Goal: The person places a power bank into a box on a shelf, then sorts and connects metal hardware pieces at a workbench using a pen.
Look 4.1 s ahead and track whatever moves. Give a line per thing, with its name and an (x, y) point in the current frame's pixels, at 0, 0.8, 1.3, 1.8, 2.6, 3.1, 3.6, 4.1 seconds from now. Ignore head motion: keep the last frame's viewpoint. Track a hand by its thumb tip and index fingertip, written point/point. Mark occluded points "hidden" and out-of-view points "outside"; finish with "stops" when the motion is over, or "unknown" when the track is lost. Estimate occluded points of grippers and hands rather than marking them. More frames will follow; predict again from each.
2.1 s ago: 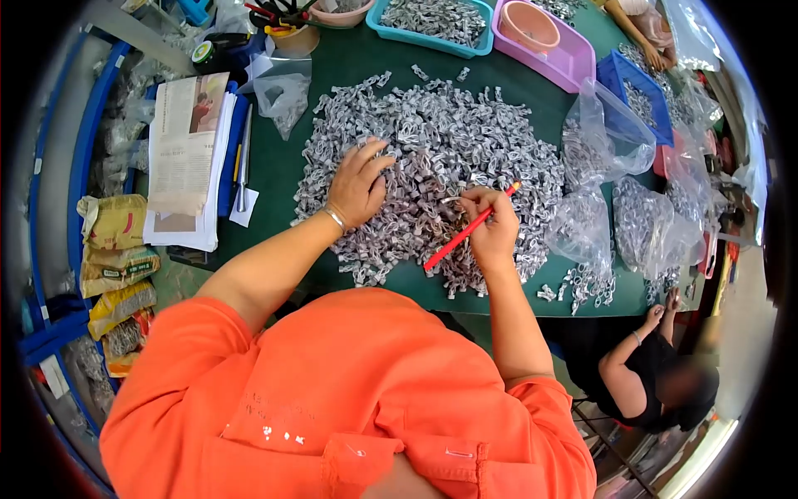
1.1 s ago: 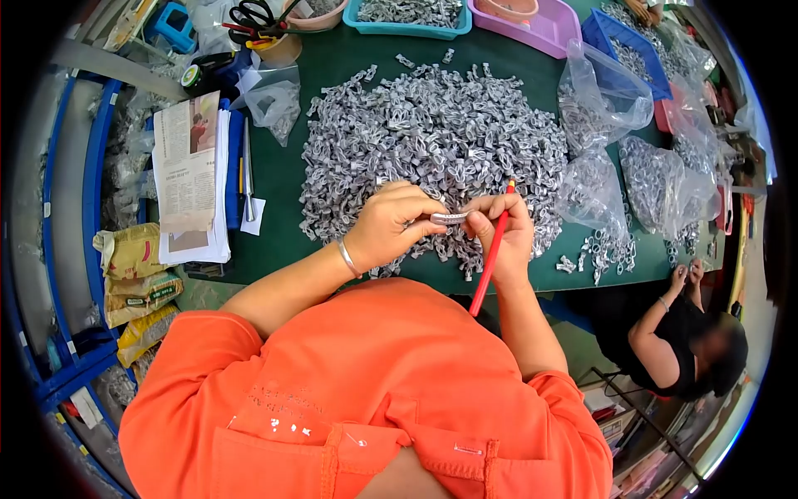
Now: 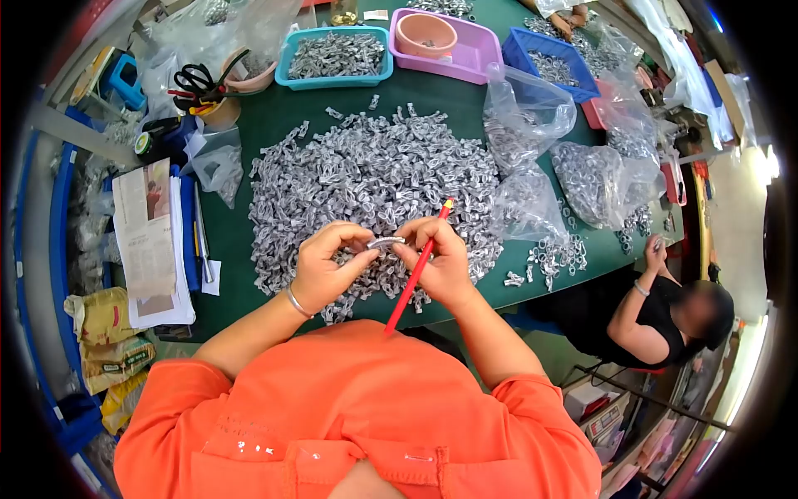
red pen with yellow tip: (419, 267) (463, 278) (464, 309) (455, 363) (458, 362) (493, 356) (472, 283) (470, 286)
right hand: (398, 247)/(420, 247) (456, 245)/(470, 255) (458, 281)/(471, 290) (452, 337)/(449, 346) (455, 354)/(464, 356) (485, 345)/(494, 353) (450, 280)/(459, 259) (453, 282)/(463, 261)

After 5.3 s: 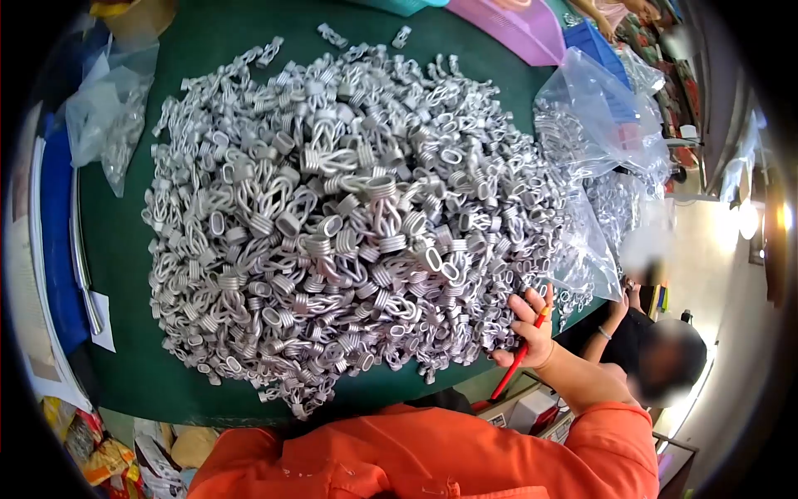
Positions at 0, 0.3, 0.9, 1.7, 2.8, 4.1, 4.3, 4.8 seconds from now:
red pen with yellow tip: (521, 352) (518, 352) (504, 352) (446, 391) (411, 355) (440, 415) (495, 494) (458, 467)
white woven sack: hidden hidden (358, 361) (344, 366) (333, 379) (336, 380) stops
left hand: (317, 385)/(309, 377) (302, 360)/(298, 355) (275, 333)/(290, 326) (305, 328)/(295, 302) (245, 344)/(237, 327) (324, 395)/(323, 389) (330, 398)/(326, 389) (329, 393)/(322, 384)
right hand: (491, 356)/(511, 326) (490, 350)/(506, 326) (495, 329)/(527, 316) (436, 378)/(445, 373) (409, 344)/(411, 343) (431, 406)/(439, 407) (495, 488)/(491, 481) outside

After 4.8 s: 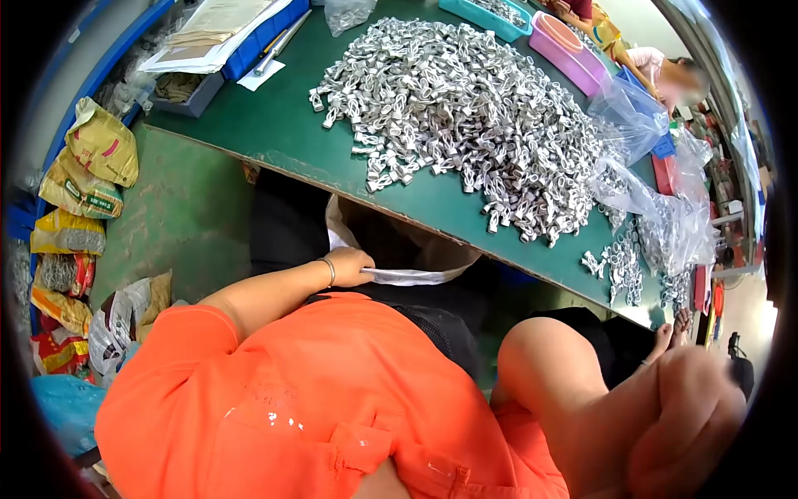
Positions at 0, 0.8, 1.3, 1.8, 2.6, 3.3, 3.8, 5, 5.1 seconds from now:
red pen with yellow tip: (517, 278) (455, 188) (433, 200) (458, 216) (452, 247) (437, 262) (442, 265) (439, 224) (431, 206)
white woven sack: (399, 247) (394, 240) (406, 221) stops
silver knotted metal piece: hidden hidden hidden (445, 187) (426, 212) (415, 231) (416, 230) hidden hidden
left hand: (371, 278)/(367, 274) (378, 279)/(390, 275) (399, 183)/(402, 166) (398, 185)/(397, 168) (407, 220)/(418, 194) (402, 233)/(410, 216) (393, 237)/(401, 221) (390, 225)/(392, 217) (389, 222)/(390, 213)

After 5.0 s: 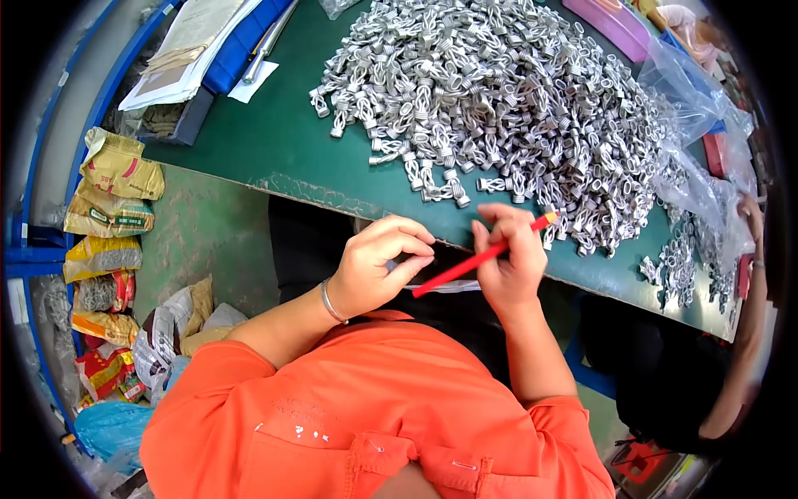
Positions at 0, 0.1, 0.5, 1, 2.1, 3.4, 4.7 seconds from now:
red pen with yellow tip: (484, 256) (474, 231) (504, 256) (506, 280) (495, 299) (497, 286) (473, 223)
silver knotted metal piece: (456, 188) (456, 188) (484, 208) (465, 240) (446, 256) hidden hidden
silver knotted metal piece: (438, 193) (438, 193) (438, 193) (438, 193) (438, 193) (462, 248) hidden
left hand: (425, 259)/(425, 252) (422, 256)/(423, 249) (439, 232)/(445, 210) (440, 244)/(448, 227) (436, 260)/(437, 246) (435, 258)/(442, 237) (413, 225)/(417, 207)
right hand: (477, 225)/(496, 233) (466, 212)/(484, 211) (502, 216)/(520, 233) (494, 233)/(515, 244) (480, 260)/(509, 278) (473, 259)/(507, 265) (465, 196)/(480, 203)

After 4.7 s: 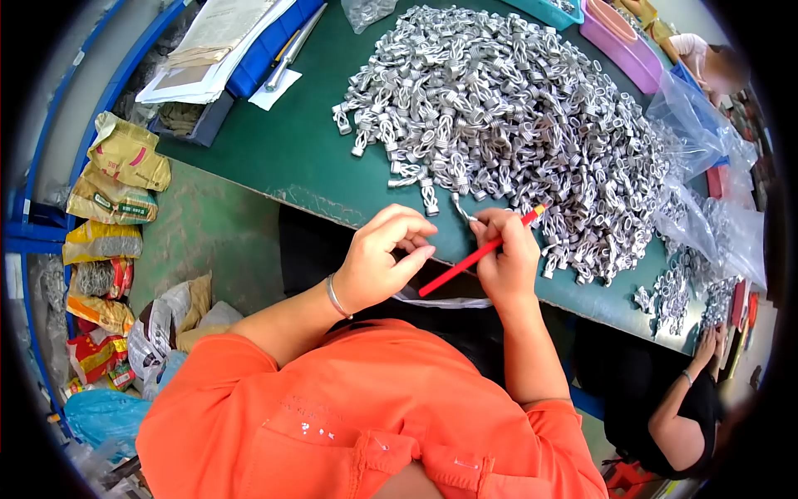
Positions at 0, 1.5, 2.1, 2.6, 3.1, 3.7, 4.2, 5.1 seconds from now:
red pen with yellow tip: (483, 251) (471, 262) (500, 293) (501, 315) (500, 279) (499, 308) (522, 273) (500, 297)
silver knotted metal piece: (429, 196) (429, 196) (452, 249) (459, 271) hidden hidden hidden hidden
silver knotted metal piece: (502, 214) (502, 214) (502, 214) (502, 214) (476, 237) (463, 270) hidden hidden
left hand: (427, 249)/(432, 232) (420, 262)/(418, 253) (431, 250)/(438, 227) (441, 281)/(447, 262) (434, 267)/(440, 239) (443, 279)/(451, 258) (432, 253)/(434, 246) (447, 260)/(454, 237)
right hand: (477, 224)/(491, 232) (456, 239)/(477, 241) (477, 248)/(500, 255) (478, 277)/(508, 286) (485, 244)/(509, 249) (480, 275)/(506, 276) (518, 245)/(537, 257) (485, 259)/(510, 274)

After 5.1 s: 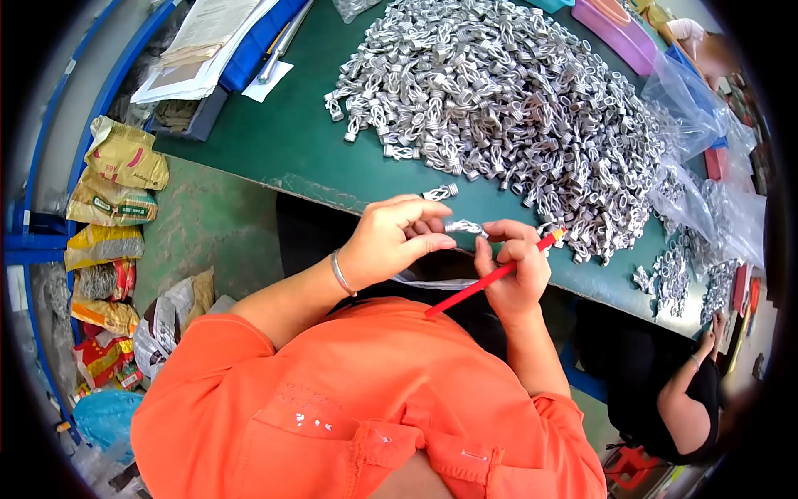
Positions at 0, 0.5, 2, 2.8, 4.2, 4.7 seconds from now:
red pen with yellow tip: (495, 274) (497, 288) (486, 264) (489, 282) (504, 281) (502, 293)
silver knotted metal piece: (466, 228) (459, 249) hidden hidden hidden hidden
silver knotted metal piece: (440, 192) (440, 192) (449, 223) (439, 258) hidden hidden
left hand: (441, 240)/(447, 216) (439, 253)/(442, 235) (429, 230)/(431, 210) (425, 265)/(430, 252) (450, 246)/(448, 225) (445, 257)/(442, 238)
right hand: (478, 238)/(503, 252) (480, 252)/(502, 252) (469, 230)/(493, 237) (465, 265)/(491, 268) (488, 240)/(508, 244) (480, 264)/(514, 264)

